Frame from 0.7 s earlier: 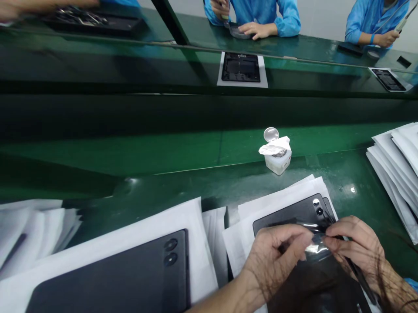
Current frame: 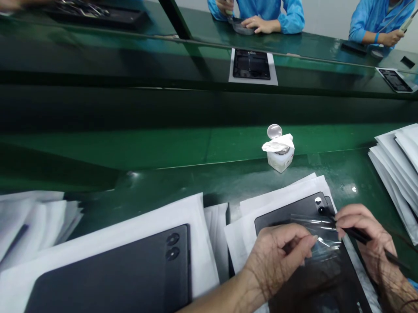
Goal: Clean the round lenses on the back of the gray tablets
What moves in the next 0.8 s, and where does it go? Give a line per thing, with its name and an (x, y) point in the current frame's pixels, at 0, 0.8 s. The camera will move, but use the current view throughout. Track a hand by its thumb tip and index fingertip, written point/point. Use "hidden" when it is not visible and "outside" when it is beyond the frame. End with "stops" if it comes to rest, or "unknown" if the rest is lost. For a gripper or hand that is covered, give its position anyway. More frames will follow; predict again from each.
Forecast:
black tweezers: (357, 249) (360, 234)

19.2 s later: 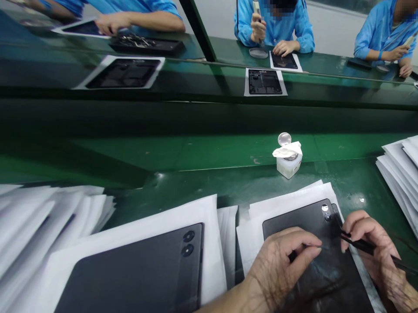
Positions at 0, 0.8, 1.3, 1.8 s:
black tweezers: (372, 250) (370, 252) (353, 199) (351, 194)
clear plastic film: (320, 270) (324, 276) (328, 284) (326, 271)
left hand: (314, 249)/(321, 252) (318, 250)/(324, 246) (318, 255)/(325, 246) (319, 251)/(322, 243)
right hand: (378, 257)/(352, 244) (348, 259)/(357, 261) (342, 202)/(351, 205) (336, 196)/(344, 200)

